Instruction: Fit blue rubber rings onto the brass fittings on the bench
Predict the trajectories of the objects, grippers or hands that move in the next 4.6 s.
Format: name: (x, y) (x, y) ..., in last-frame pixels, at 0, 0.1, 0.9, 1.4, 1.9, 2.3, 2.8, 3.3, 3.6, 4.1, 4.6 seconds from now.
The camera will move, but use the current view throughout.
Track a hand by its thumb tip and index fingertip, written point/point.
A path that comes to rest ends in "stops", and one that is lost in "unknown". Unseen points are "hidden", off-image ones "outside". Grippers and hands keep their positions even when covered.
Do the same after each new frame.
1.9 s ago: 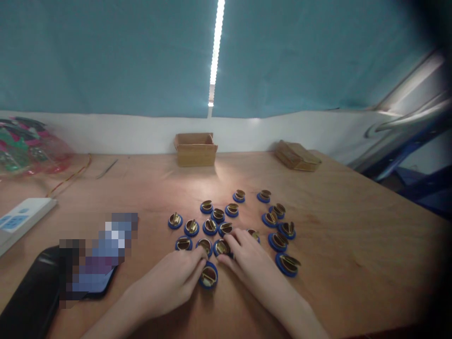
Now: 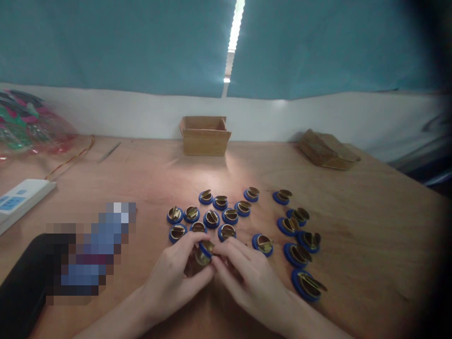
brass fitting with hinged flap: (204, 253) (205, 252) (208, 256) (209, 254) (211, 255) (209, 253) (210, 255) (211, 257) (210, 257) (213, 260) (214, 251)
blue rubber ring: (206, 250) (207, 247) (207, 250) (209, 247) (210, 249) (208, 249) (208, 250) (211, 253) (210, 253) (214, 256) (214, 252)
left hand: (209, 263)/(210, 238) (210, 262)/(211, 238) (212, 271)/(202, 263) (204, 263)/(211, 237) (201, 263)/(214, 239) (198, 255)/(213, 238) (203, 260)/(211, 237) (207, 264)/(215, 244) (208, 264)/(214, 241) (202, 265)/(215, 245) (198, 262)/(208, 252)
right hand: (218, 259)/(212, 263) (220, 254)/(212, 259) (222, 262)/(217, 250) (222, 263)/(217, 246) (222, 261)/(217, 245) (226, 257)/(217, 245) (225, 256)/(215, 244) (224, 262)/(216, 250) (223, 260)/(214, 250) (227, 257)/(216, 251) (225, 257)/(216, 249)

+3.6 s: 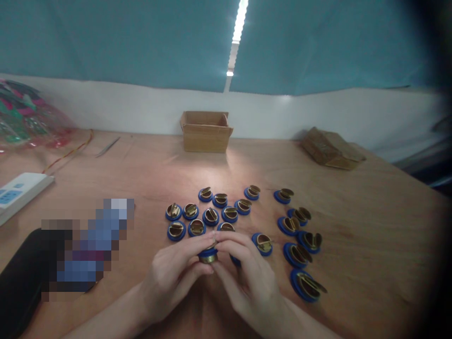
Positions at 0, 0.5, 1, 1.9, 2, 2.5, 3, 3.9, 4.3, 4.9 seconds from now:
brass fitting with hinged flap: (208, 256) (212, 259) (212, 249) (205, 243) (206, 243) (210, 251) (211, 246) (212, 247) (212, 247) (210, 250)
blue rubber ring: (208, 252) (212, 256) (212, 251) (205, 239) (205, 239) (209, 251) (208, 252) (201, 248) (201, 251) (192, 257)
left hand: (205, 263)/(213, 240) (200, 263)/(214, 244) (196, 261)/(207, 251) (193, 245)/(195, 236) (194, 247)/(195, 236) (196, 258)/(196, 246) (196, 255)/(198, 245) (201, 241)/(193, 238) (205, 246)/(205, 244) (208, 244)/(207, 250)
right hand: (221, 259)/(212, 249) (226, 256)/(215, 251) (223, 256)/(214, 248) (217, 256)/(214, 239) (219, 255)/(214, 238) (227, 257)/(218, 254) (221, 260)/(222, 252) (216, 264)/(222, 260) (213, 263)/(223, 265) (212, 269)/(219, 279)

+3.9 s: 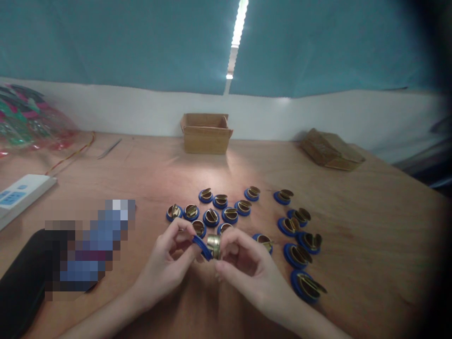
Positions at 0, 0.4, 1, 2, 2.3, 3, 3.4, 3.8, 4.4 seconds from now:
brass fitting with hinged flap: (213, 247) (213, 247) (212, 251) (200, 278) (198, 310) (199, 306) (197, 302) stops
blue rubber ring: (202, 248) (202, 250) (194, 257) (166, 291) (163, 271) (147, 273) stops
brass fitting with hinged flap: (177, 229) (177, 229) (177, 229) (177, 229) (177, 229) (177, 229) (178, 229) (169, 222) (196, 237)
blue rubber ring: (177, 231) (177, 231) (177, 231) (177, 231) (177, 231) (177, 231) (178, 231) (184, 233) (196, 239)
left hand: (202, 241)/(194, 239) (205, 246)/(205, 244) (209, 244)/(208, 251) (156, 294)/(177, 295) (163, 281)/(175, 285) (156, 230)/(160, 229) (183, 235)/(174, 228) (184, 222)/(176, 225) (188, 228)/(203, 229)
right hand: (216, 263)/(223, 260) (214, 263)/(223, 265) (212, 270)/(220, 279) (212, 266)/(215, 288) (204, 289)/(213, 311) (203, 289)/(207, 306) (202, 283)/(204, 299) (203, 282)/(204, 296) (207, 272)/(207, 290)

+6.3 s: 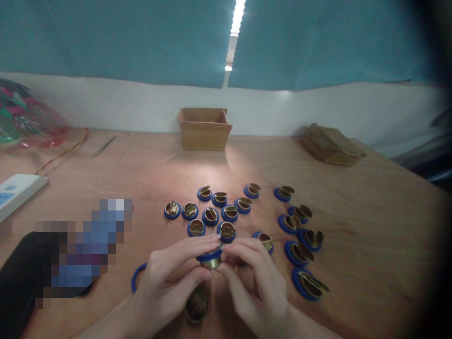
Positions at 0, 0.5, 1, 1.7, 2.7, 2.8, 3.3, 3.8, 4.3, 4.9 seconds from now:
brass fitting with hinged flap: (210, 259) (210, 261) (212, 257) (207, 242) (210, 254) (209, 253) (207, 251) (215, 223) (202, 240) (201, 247)
blue rubber ring: (209, 255) (209, 258) (215, 259) (207, 250) (211, 262) (211, 261) (198, 265) (198, 270) (183, 257) (183, 257)
left hand: (205, 267)/(219, 244) (207, 269)/(219, 247) (203, 270)/(213, 256) (194, 252)/(197, 241) (194, 262)/(201, 263) (193, 263)/(201, 264) (190, 252)/(194, 250) (183, 262)/(195, 253) (197, 240)/(210, 238) (201, 251)/(212, 236)
right hand: (228, 259)/(222, 251) (229, 260)/(221, 252) (227, 259)/(216, 259) (219, 255)/(218, 246) (226, 260)/(221, 258) (224, 260)/(221, 260) (219, 256)/(212, 248) (231, 247)/(217, 228) (221, 275)/(190, 261) (215, 258)/(209, 261)

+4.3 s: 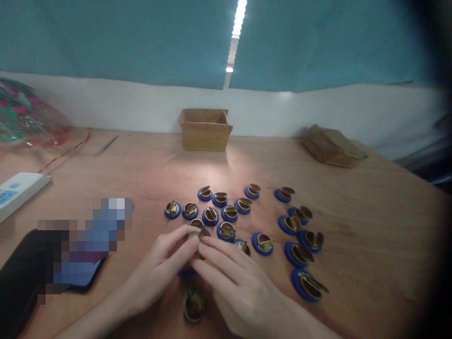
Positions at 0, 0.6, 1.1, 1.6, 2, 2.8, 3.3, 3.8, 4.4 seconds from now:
brass fitting with hinged flap: (202, 239) (201, 247) (210, 260) (207, 253) (207, 264) (164, 247) (158, 249) (159, 247) hidden
brass fitting with hinged flap: (227, 230) (227, 230) (227, 230) (227, 230) (227, 230) (227, 230) (227, 230) (227, 230) (213, 259)
blue rubber ring: (227, 232) (227, 232) (227, 232) (227, 232) (227, 232) (227, 232) (227, 232) (226, 232) (210, 255)
left hand: (197, 239)/(210, 238) (200, 250)/(212, 235) (205, 273)/(217, 240) (198, 259)/(215, 238) (208, 277)/(217, 243) (178, 243)/(179, 239) (163, 243)/(159, 240) (166, 240)/(161, 238) (199, 267)/(205, 237)
right hand: (220, 274)/(190, 260) (214, 257)/(209, 260) (219, 258)/(207, 253) (214, 246)/(215, 265) (208, 262)/(224, 280) (212, 276)/(225, 303) (214, 276)/(225, 297) (232, 229)/(231, 234) (233, 267)/(215, 267)

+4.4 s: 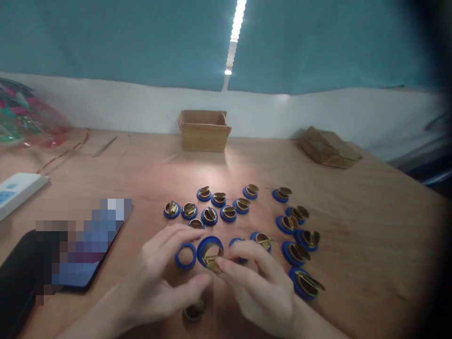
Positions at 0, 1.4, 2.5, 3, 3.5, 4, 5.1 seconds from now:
brass fitting with hinged flap: (212, 256) (207, 253) (210, 258) (211, 244) (207, 245) (208, 245) (206, 238)
left hand: (198, 265)/(205, 236) (197, 258)/(213, 237) (199, 258)/(217, 241) (198, 252)/(209, 243) (194, 245)/(198, 240) (195, 247)/(197, 240) (188, 249)/(192, 243)
right hand: (232, 265)/(214, 265) (222, 256)/(216, 244) (223, 254)/(214, 251) (219, 252)/(214, 249) (217, 253)/(214, 246) (215, 257)/(212, 243) (225, 257)/(216, 250)

